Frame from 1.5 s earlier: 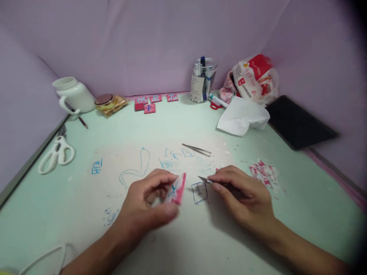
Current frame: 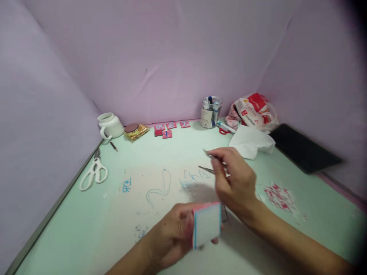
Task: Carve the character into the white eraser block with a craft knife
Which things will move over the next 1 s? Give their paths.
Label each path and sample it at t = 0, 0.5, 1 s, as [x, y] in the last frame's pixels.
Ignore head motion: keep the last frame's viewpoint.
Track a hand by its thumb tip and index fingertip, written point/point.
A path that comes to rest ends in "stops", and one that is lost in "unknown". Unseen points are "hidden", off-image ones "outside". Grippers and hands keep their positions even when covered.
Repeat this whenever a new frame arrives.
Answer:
white and pink eraser block with blue character: [206, 225] outside [221, 245]
craft knife: [218, 160] [246, 183] [237, 188]
left hand: [196, 227]/[220, 217] outside/[234, 240] [232, 267]/[220, 220]
right hand: [215, 163]/[207, 158] [239, 183]/[233, 176] [232, 188]/[225, 180]

